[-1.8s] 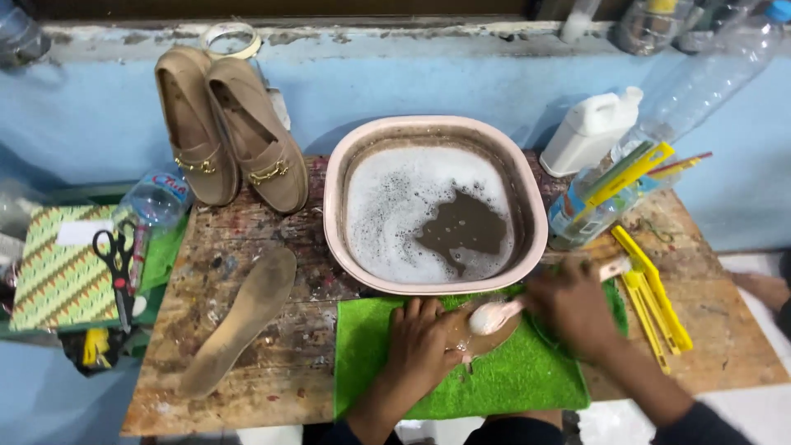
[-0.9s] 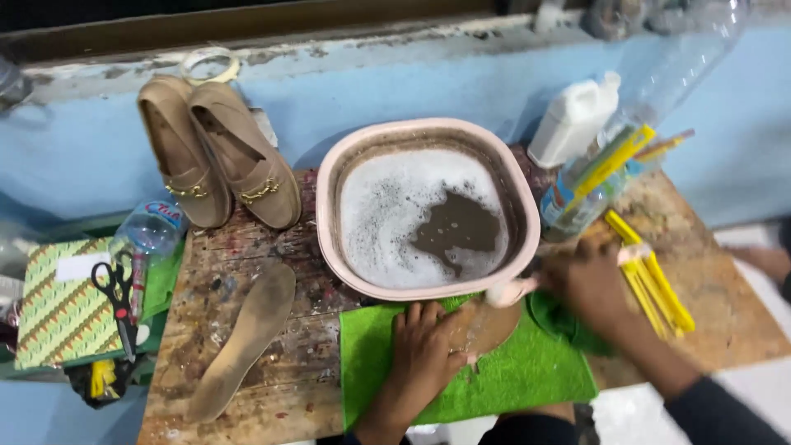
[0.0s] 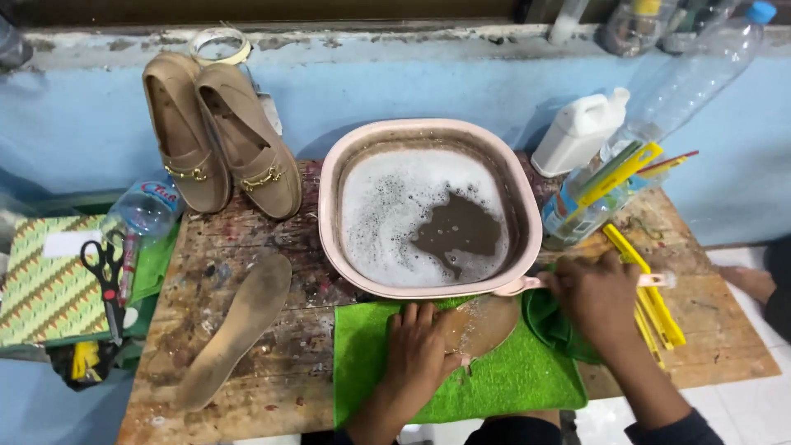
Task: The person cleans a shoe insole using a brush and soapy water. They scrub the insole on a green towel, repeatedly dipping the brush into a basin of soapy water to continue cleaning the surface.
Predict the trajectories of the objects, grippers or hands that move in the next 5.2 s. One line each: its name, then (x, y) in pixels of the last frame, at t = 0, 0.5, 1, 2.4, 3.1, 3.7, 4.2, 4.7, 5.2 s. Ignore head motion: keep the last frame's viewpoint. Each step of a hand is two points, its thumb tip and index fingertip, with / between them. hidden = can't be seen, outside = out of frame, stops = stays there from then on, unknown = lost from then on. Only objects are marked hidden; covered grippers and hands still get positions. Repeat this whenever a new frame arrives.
pink long-handled scrub brush: (538, 283) (581, 328) (525, 342) (533, 347) (534, 348) (501, 343) (518, 343) (507, 341) (525, 350)
orange-brown shoe insole: (452, 337) (460, 341) (424, 347) stops
left hand: (463, 362)/(452, 313) (444, 329)/(450, 316) (475, 389)/(464, 344) (481, 360)/(446, 327) (486, 364)/(444, 323) stops
right hand: (541, 285)/(563, 284) (592, 326)/(606, 343) (549, 368)/(535, 347) (556, 372)/(533, 351) (562, 379)/(525, 352) (524, 379)/(503, 352) (542, 373)/(517, 353) (533, 367)/(509, 352) (544, 368)/(522, 359)

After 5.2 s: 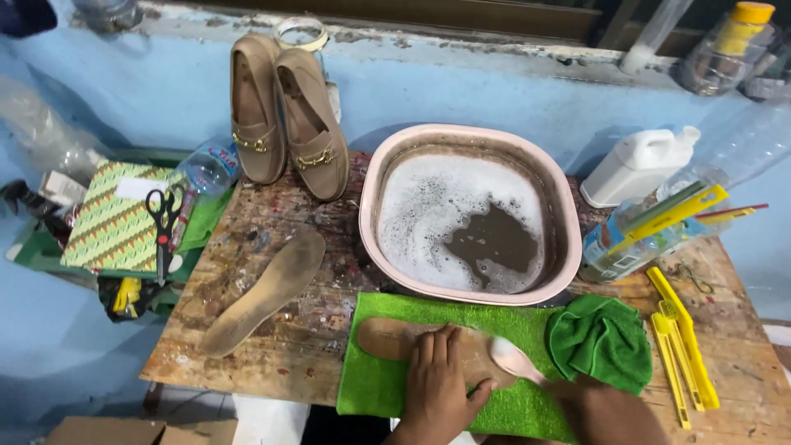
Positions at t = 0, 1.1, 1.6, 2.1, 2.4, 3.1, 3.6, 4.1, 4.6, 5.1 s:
pink long-handled scrub brush: (536, 377) (500, 354) (544, 385) (503, 351) (517, 369) (522, 375) (514, 376) (548, 392) (521, 243) (512, 258)
right hand: (553, 400)/(532, 385) (516, 403)/(507, 380) (553, 413)/(532, 395) (530, 391)/(511, 368) (507, 377)/(515, 344) (499, 363)/(529, 319) (526, 403)/(512, 384) (570, 425)/(550, 399) (532, 270)/(524, 256) (517, 265)/(515, 261)

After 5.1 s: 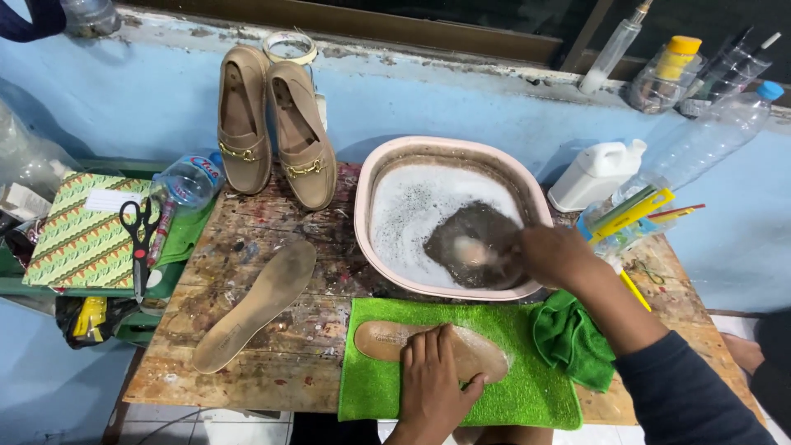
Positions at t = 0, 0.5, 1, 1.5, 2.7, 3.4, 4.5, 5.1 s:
pink long-handled scrub brush: (502, 257) (536, 262) (538, 366) (489, 350) (531, 377) (523, 372) (511, 384) (482, 370)
left hand: (486, 376)/(446, 326) (486, 375)/(445, 323) (486, 375)/(439, 316) (487, 375)/(438, 316) (486, 375)/(441, 321) (486, 376)/(443, 322) (483, 378)/(444, 325) (459, 373)/(442, 330)
right hand: (507, 263)/(504, 260) (551, 280)/(541, 267) (556, 379)/(541, 364) (509, 375)/(501, 362) (543, 405)/(528, 383) (539, 401)/(525, 382) (532, 416)/(515, 392) (507, 395)/(496, 381)

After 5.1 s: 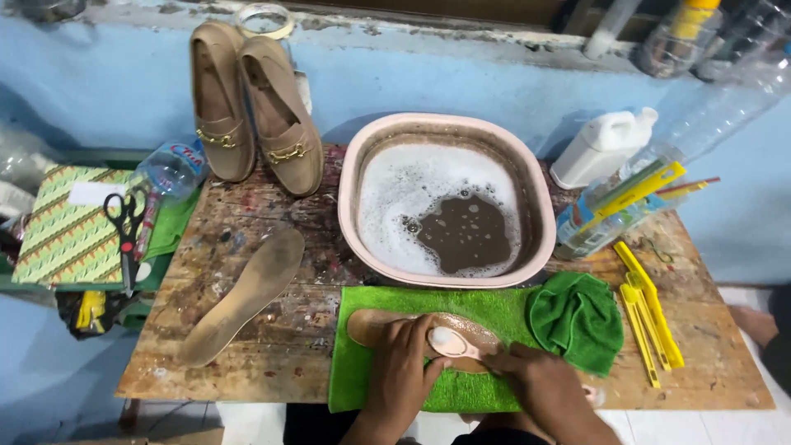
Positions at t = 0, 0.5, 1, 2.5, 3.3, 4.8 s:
pink long-handled scrub brush: (477, 355) (525, 364) (485, 349) (494, 235) (511, 369) (536, 359)
left hand: (451, 361)/(432, 317) (449, 360)/(428, 314) (450, 361)/(424, 314) (454, 358)/(437, 323) (463, 358)/(444, 316) (472, 367)/(439, 309)
right hand: (503, 380)/(491, 366) (546, 393)/(523, 370) (503, 386)/(484, 354) (500, 227)/(509, 236) (538, 392)/(514, 371) (555, 375)/(540, 357)

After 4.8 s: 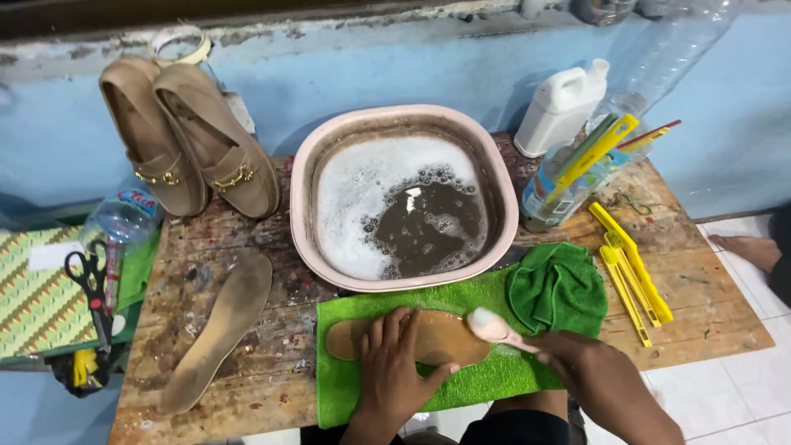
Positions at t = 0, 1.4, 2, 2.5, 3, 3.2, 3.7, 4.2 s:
pink long-handled scrub brush: (520, 342) (502, 340) (500, 322) (497, 313) (488, 330) (501, 328) (472, 333) (479, 339)
left hand: (456, 362)/(417, 308) (430, 333)/(420, 301) (432, 342)/(415, 303) (432, 343)/(415, 304) (413, 341)/(405, 308) (399, 363)/(385, 327) (395, 370)/(381, 328) (396, 371)/(382, 329)
right hand: (541, 357)/(524, 340) (520, 357)/(506, 338) (498, 340)/(507, 338) (500, 333)/(502, 326) (506, 343)/(497, 330) (510, 333)/(502, 322) (477, 340)/(471, 325) (497, 345)/(485, 331)

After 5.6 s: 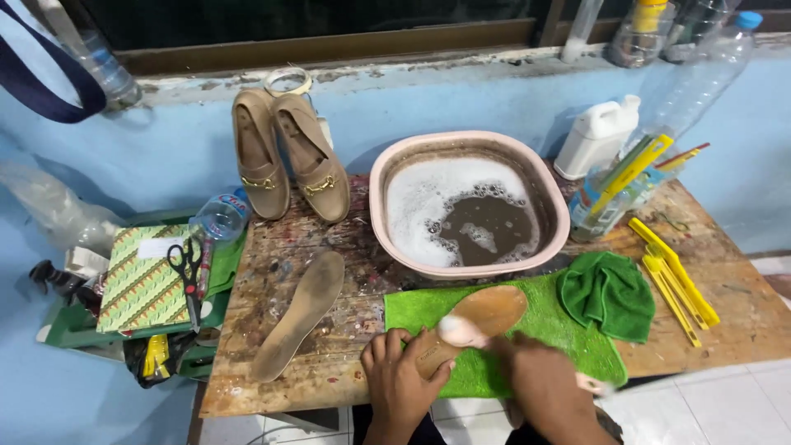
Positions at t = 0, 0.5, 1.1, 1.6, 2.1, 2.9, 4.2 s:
pink long-handled scrub brush: (492, 345) (503, 334) (467, 341) (567, 319) (578, 352) (584, 341) (580, 331)
orange-brown shoe insole: (460, 331) (459, 333) (455, 325) (458, 328) (468, 323) (487, 326) (465, 335)
left hand: (451, 363)/(424, 334) (450, 363)/(423, 335) (451, 361)/(417, 334) (448, 363)/(418, 334) (472, 314)/(461, 296) (490, 304)/(487, 301) (441, 342)/(437, 341)
right hand: (513, 350)/(514, 348) (507, 340)/(512, 342) (499, 354)/(494, 342) (571, 336)/(570, 330) (590, 364)/(586, 355) (594, 350)/(590, 340) (587, 337)/(582, 329)

